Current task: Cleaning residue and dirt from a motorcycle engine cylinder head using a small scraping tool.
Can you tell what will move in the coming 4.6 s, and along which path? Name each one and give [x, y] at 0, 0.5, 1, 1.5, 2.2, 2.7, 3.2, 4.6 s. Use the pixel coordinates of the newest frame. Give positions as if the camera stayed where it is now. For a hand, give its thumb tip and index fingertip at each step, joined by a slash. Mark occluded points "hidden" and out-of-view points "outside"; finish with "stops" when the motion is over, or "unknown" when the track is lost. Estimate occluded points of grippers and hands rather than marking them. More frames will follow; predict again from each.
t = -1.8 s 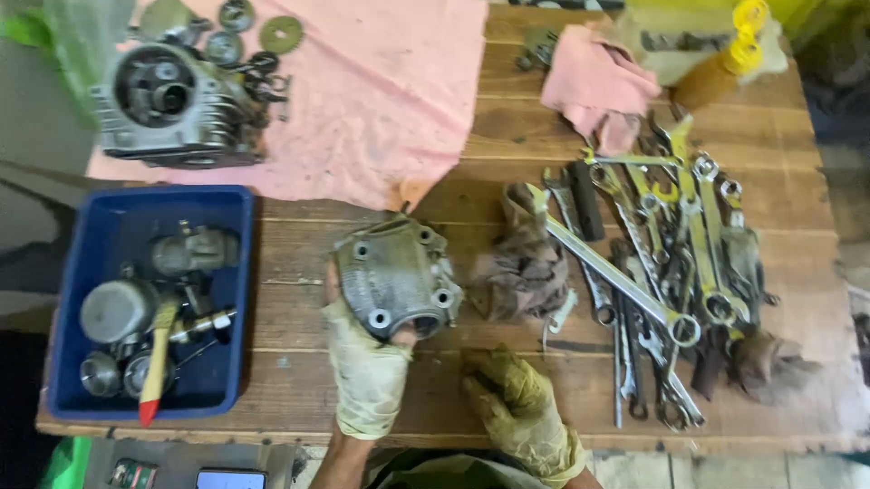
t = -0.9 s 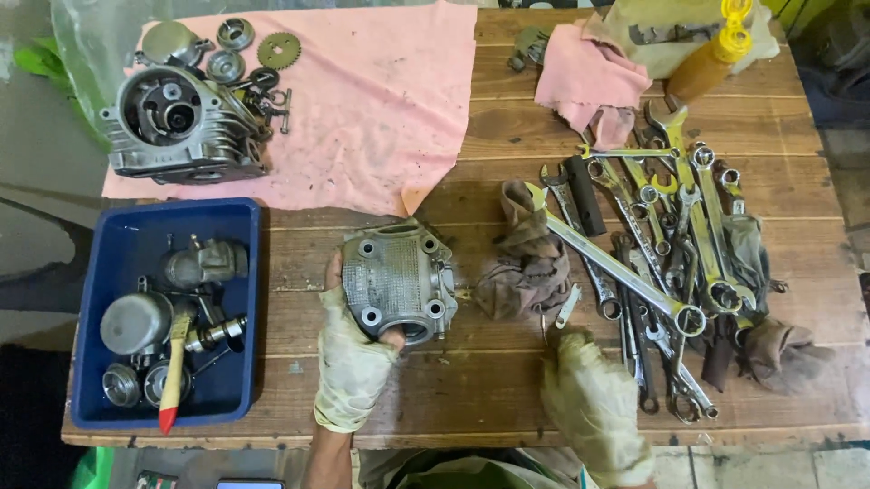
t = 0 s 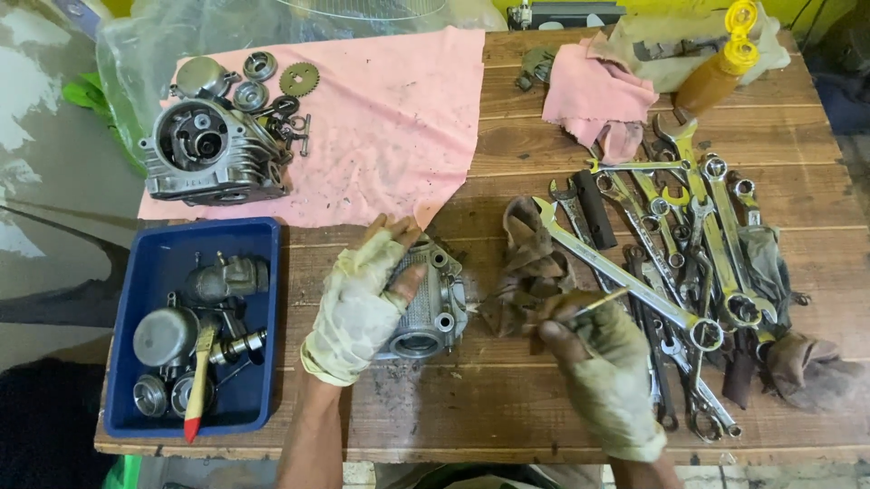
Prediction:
thin metal scraping tool: [587, 308] [501, 289] [475, 276] [473, 286] stops
right hand: [547, 335]/[554, 323] [469, 277]/[483, 282] [457, 270]/[462, 277] [452, 268]/[459, 279] [458, 273]/[463, 277] [455, 272]/[464, 278] [455, 270]/[460, 281] [459, 277]/[478, 252]

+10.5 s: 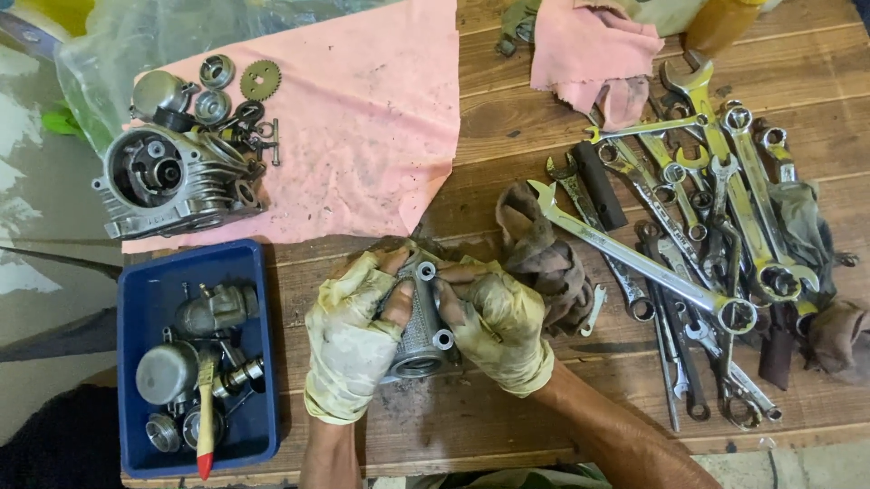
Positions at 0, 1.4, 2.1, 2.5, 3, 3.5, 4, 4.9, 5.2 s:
right hand: [453, 286]/[443, 284] [438, 292]/[443, 286] [436, 291]/[437, 288] [451, 303]/[448, 303] [446, 294]/[449, 290] [442, 283]/[450, 291] [449, 287]/[443, 293] [432, 285]/[439, 290] [431, 285]/[443, 292]

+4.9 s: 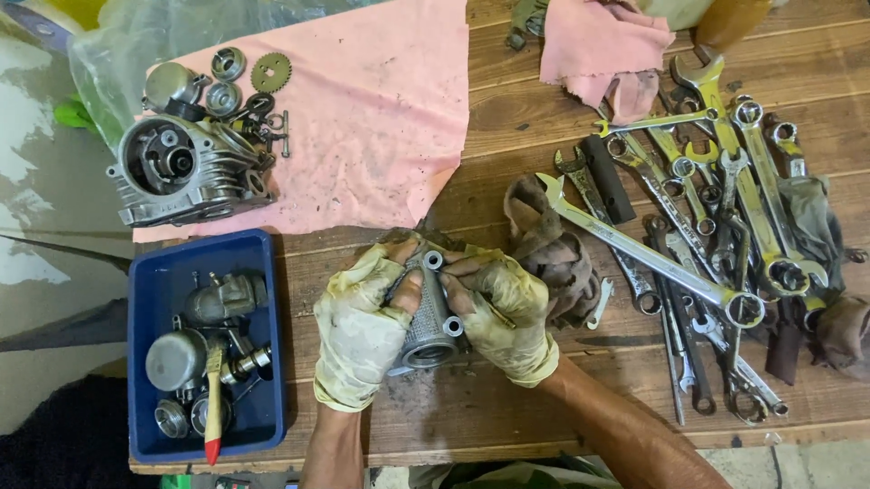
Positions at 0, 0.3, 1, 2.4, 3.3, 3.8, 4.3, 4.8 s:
right hand: [440, 275]/[447, 279] [439, 274]/[450, 281] [459, 280]/[466, 279] [501, 277]/[465, 260] [447, 277]/[455, 278] [452, 279]/[458, 282] [447, 279]/[453, 271] [454, 283]/[465, 290]

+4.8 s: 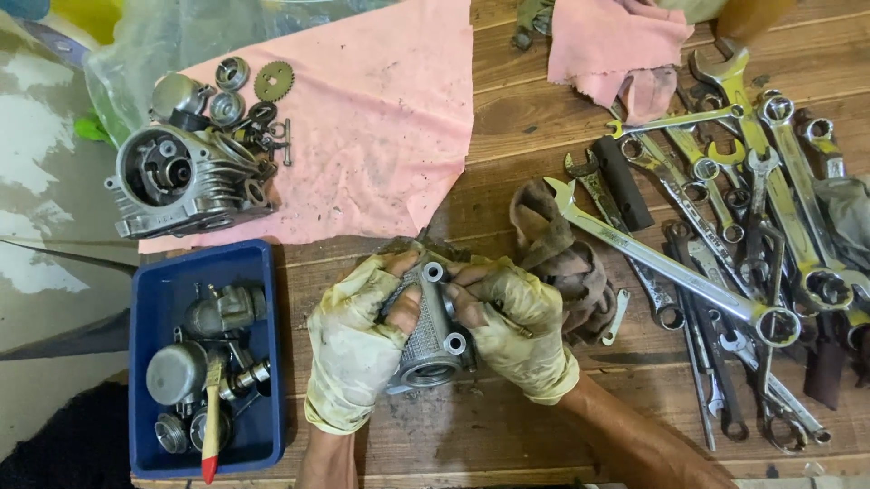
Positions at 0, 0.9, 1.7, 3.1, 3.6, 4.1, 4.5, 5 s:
thin metal scraping tool: [484, 303] [479, 303] [478, 303] [485, 307] [493, 293] [499, 294] [494, 293] [489, 298]
right hand: [455, 295]/[466, 302] [449, 295]/[453, 290] [448, 290]/[454, 294] [451, 297]/[462, 302] [456, 290]/[458, 294] [456, 292]/[462, 292] [455, 282]/[457, 282] [460, 285]/[460, 283]

